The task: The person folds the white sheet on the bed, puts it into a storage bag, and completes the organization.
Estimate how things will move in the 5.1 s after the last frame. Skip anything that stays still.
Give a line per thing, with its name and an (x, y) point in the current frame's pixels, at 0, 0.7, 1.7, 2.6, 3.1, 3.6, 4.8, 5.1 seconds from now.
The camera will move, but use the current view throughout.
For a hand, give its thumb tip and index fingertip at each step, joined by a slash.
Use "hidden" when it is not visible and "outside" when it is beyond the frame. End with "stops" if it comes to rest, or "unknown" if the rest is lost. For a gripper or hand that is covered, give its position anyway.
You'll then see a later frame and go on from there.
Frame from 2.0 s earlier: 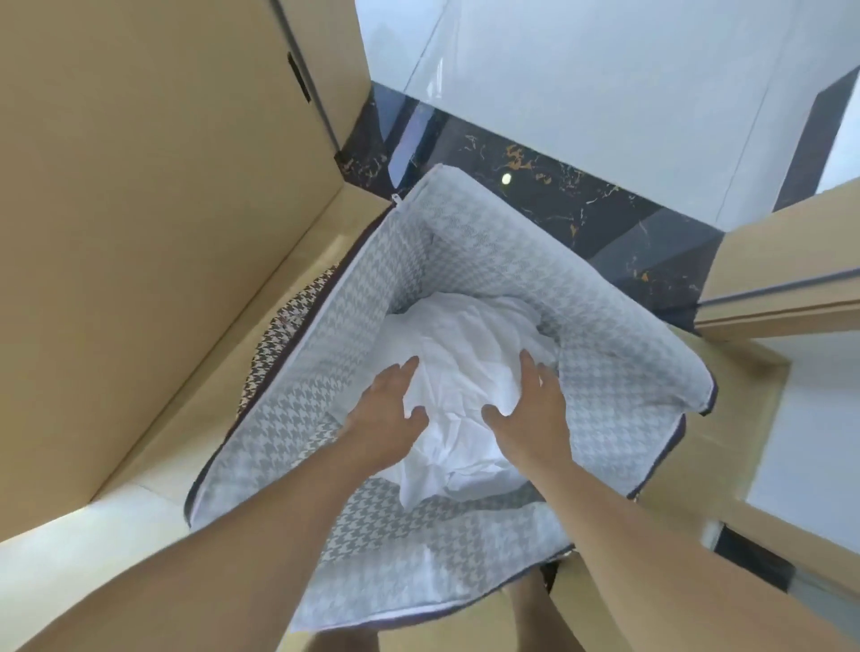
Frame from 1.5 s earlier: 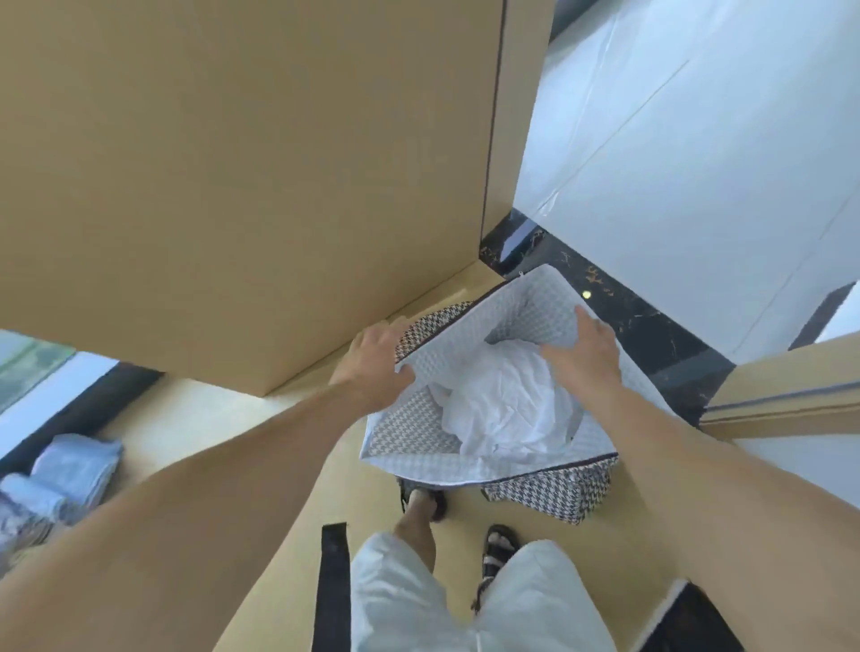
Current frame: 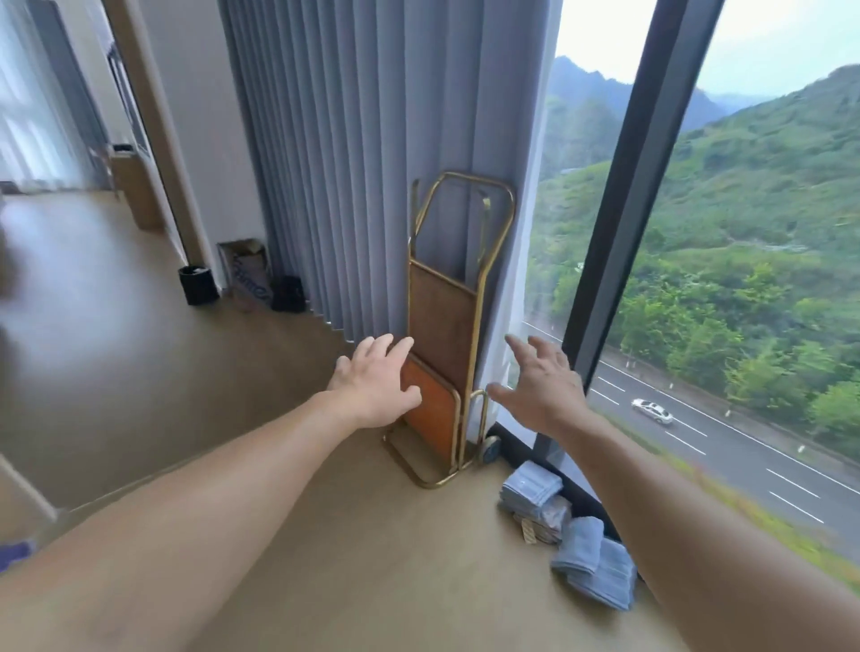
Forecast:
left hand: (416, 383)/(406, 334) (225, 289)/(204, 263) (147, 198)/(129, 181) (83, 176)/(67, 163) (50, 170)/(30, 157) (32, 160)/(15, 149) outside (6, 146)/outside
right hand: (489, 380)/(509, 331) (284, 272)/(293, 255) (178, 195)/(183, 191) (107, 176)/(113, 172) (72, 168)/(73, 164) (50, 159)/(54, 155) (17, 152)/(20, 149) (23, 148)/(26, 145)

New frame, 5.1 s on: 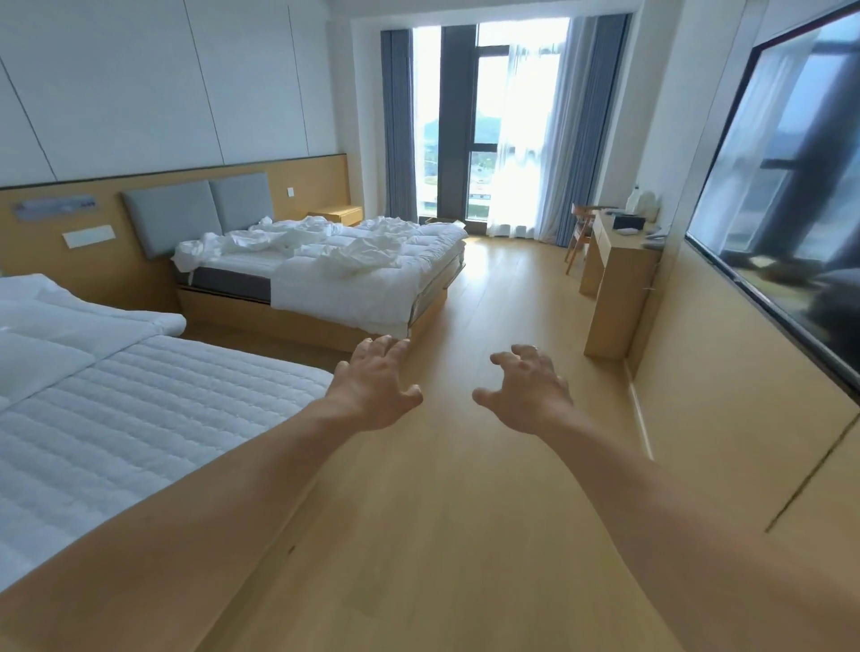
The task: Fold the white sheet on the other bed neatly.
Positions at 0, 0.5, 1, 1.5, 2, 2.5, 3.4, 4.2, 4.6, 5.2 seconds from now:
white bed sheet with orange stain: (365, 250) (365, 250) (365, 250) (365, 250) (365, 250) (365, 250) (365, 250) (374, 252) (374, 253) (373, 217)
left hand: (421, 385)/(405, 333) (417, 290)/(402, 265) (407, 243)/(399, 227) (385, 223)/(374, 212) (342, 212)/(332, 204) (326, 217)/(317, 212) (335, 237)/(330, 236) (354, 259)/(342, 252) (356, 258)/(353, 262) (360, 213)/(358, 223)
right hand: (475, 388)/(494, 353) (450, 291)/(458, 272) (432, 247)/(440, 234) (406, 225)/(408, 214) (361, 215)/(364, 207) (339, 219)/(343, 213) (344, 239)/(355, 239) (369, 258)/(388, 254) (374, 259)/(381, 262) (372, 224)/(373, 223)

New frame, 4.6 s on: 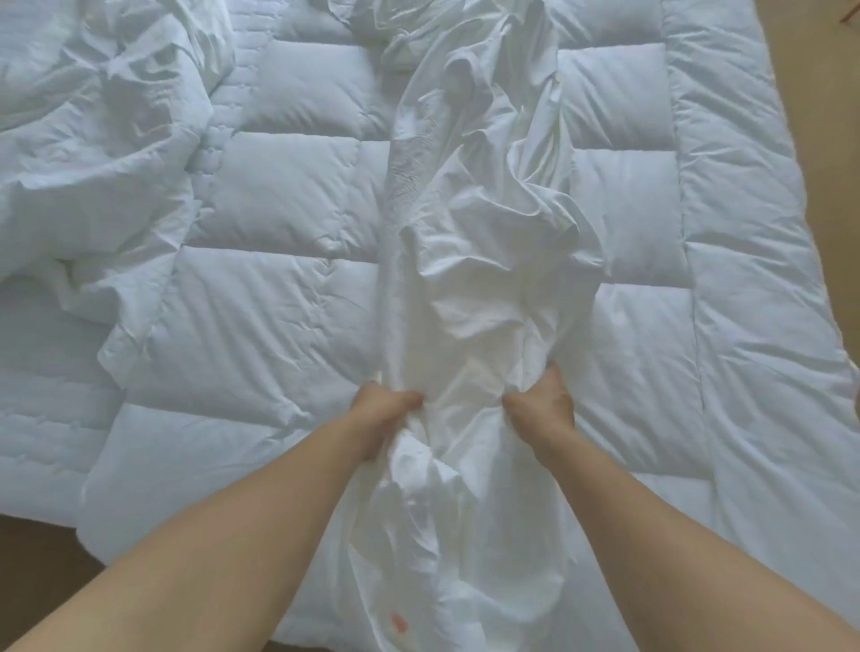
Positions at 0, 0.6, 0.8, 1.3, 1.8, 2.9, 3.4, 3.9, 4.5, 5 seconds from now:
white bed sheet with orange stain: (477, 302) (483, 144) (470, 201) (452, 253) (464, 241) (411, 208) (437, 327) (429, 315) (423, 247) (440, 231)
left hand: (423, 399)/(402, 393) (422, 213)/(389, 237) (426, 379)/(414, 342) (395, 497)/(377, 496) (450, 252)/(390, 233) (360, 300)/(341, 349) (396, 500)/(378, 473) (399, 476)/(404, 435) (396, 285)/(380, 278) (426, 190)/(389, 205)
right hand: (512, 389)/(537, 368) (530, 265)/(535, 258) (498, 411)/(504, 415) (456, 481)/(474, 490) (470, 279)/(552, 251) (488, 382)/(477, 370) (459, 557)/(475, 537) (435, 506)/(467, 453) (460, 295)/(504, 272) (438, 221)/(511, 209)

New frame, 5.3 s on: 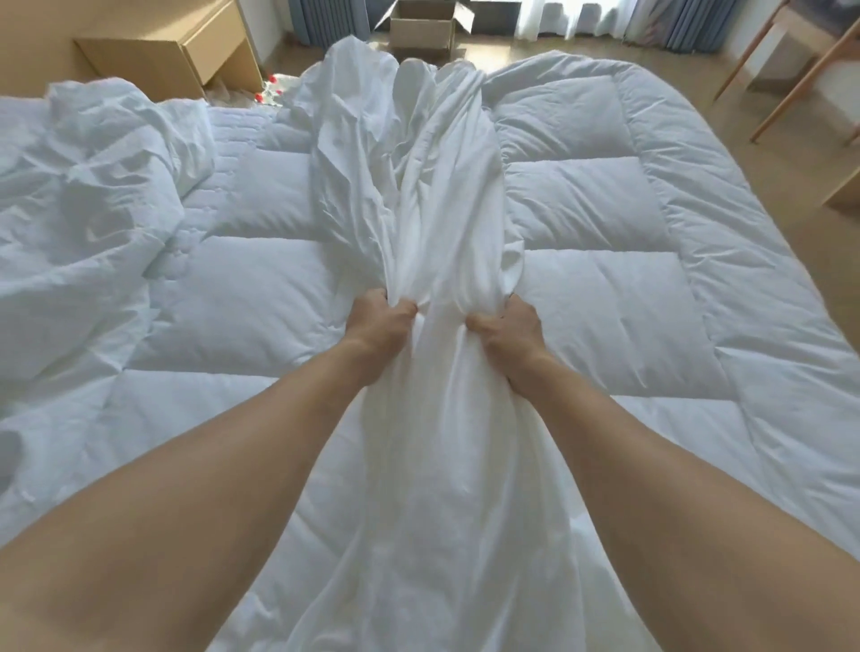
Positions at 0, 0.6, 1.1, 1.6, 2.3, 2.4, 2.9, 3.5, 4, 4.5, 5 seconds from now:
white bed sheet with orange stain: (437, 309) (485, 438) (426, 581) (421, 496) (443, 485) (446, 482) (490, 423) (471, 424) (439, 389) (420, 349) (443, 335)
left hand: (412, 297)/(409, 307) (430, 560)/(419, 580) outside outside/(405, 605) (400, 578)/(340, 545) (410, 570)/(339, 540) (462, 434)/(428, 432) (513, 618)/(471, 512) (417, 501)/(392, 466) (375, 327)/(302, 335) (405, 263)/(404, 259)
right hand: (470, 317)/(476, 302) (599, 569)/(629, 559) outside outside/(504, 636) (540, 570)/(599, 525) (522, 574)/(581, 522) (524, 507)/(636, 394) (515, 530)/(549, 446) (511, 472)/(517, 466) (437, 341)/(529, 306) (470, 273)/(501, 258)

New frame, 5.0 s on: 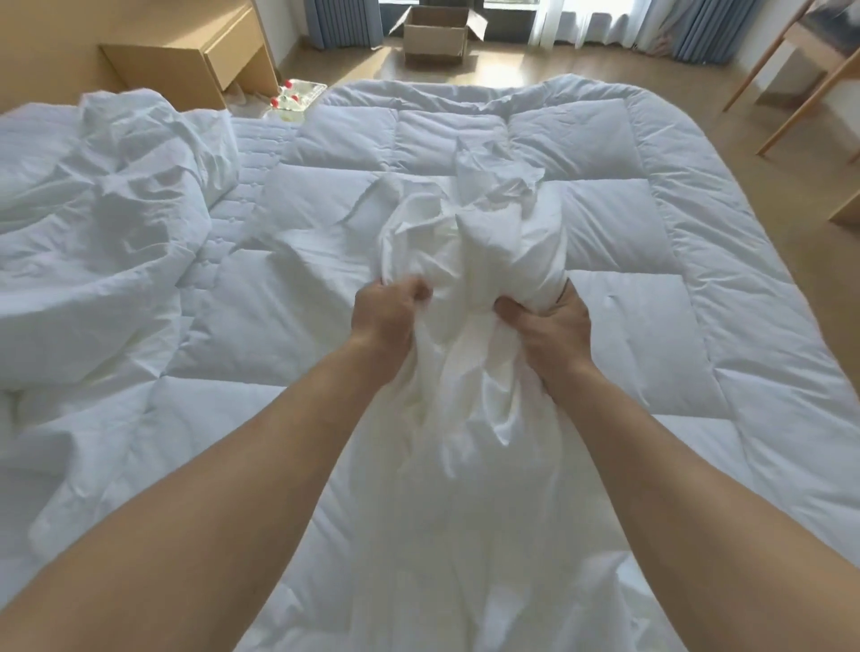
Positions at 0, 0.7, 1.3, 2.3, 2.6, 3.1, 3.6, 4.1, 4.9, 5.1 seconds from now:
white bed sheet with orange stain: (464, 356) (490, 583) outside (470, 558) (482, 551) (495, 579) outside outside outside (591, 620)
left hand: (433, 293)/(430, 288) outside (455, 582)/(430, 495) (410, 580)/(394, 538) (375, 417)/(314, 416) (445, 420)/(446, 440) outside/(452, 646) outside outside/(423, 552) (575, 581)/(540, 445)
right hand: (491, 302)/(519, 287) outside (541, 644)/(585, 524) outside/(497, 582) (520, 420)/(587, 371) (491, 416)/(511, 398) outside/(548, 634) outside (516, 647)/(554, 520) (623, 601)/(717, 543)

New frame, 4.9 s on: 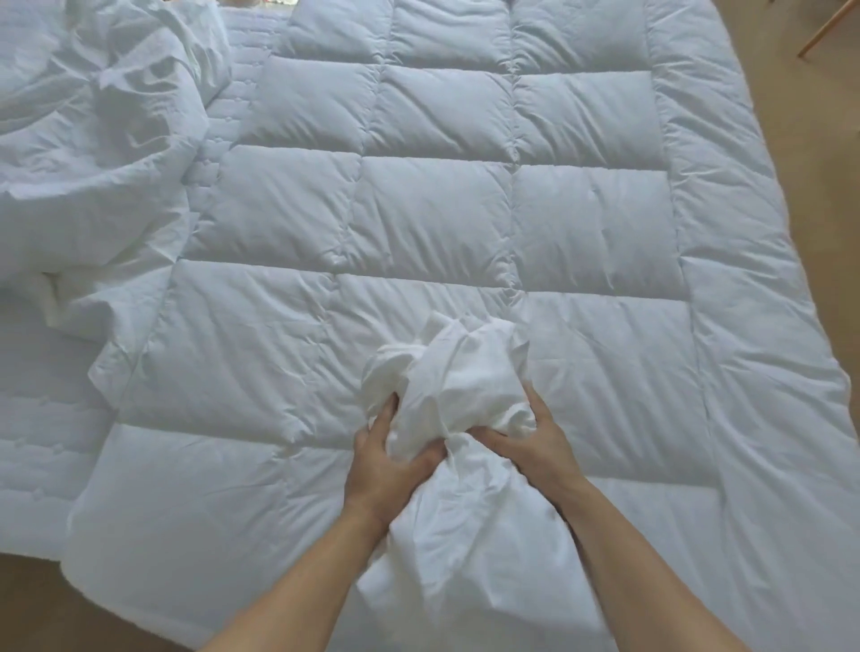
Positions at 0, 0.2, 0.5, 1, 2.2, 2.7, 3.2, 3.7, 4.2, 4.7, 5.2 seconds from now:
white bed sheet with orange stain: (464, 464) (520, 408) (508, 426) (510, 418) (517, 396) (440, 394) (445, 388) (449, 396) (448, 392) (465, 406) (491, 409)
left hand: (448, 443)/(403, 387) (510, 380)/(494, 287) (491, 393)/(490, 331) (471, 404)/(465, 362) (502, 318)/(498, 313) (420, 414)/(400, 365) (502, 474)/(410, 388) (417, 374)/(416, 384) (489, 392)/(376, 409) (482, 426)/(393, 369) (481, 461)/(475, 352)
right hand: (465, 434)/(510, 362) (540, 386)/(626, 357) (520, 423)/(597, 441) (516, 429)/(514, 363) (520, 388)/(586, 297) (433, 355)/(507, 321) (441, 370)/(442, 292) (425, 370)/(427, 323) (441, 374)/(416, 306) (456, 368)/(462, 306) (511, 417)/(579, 393)

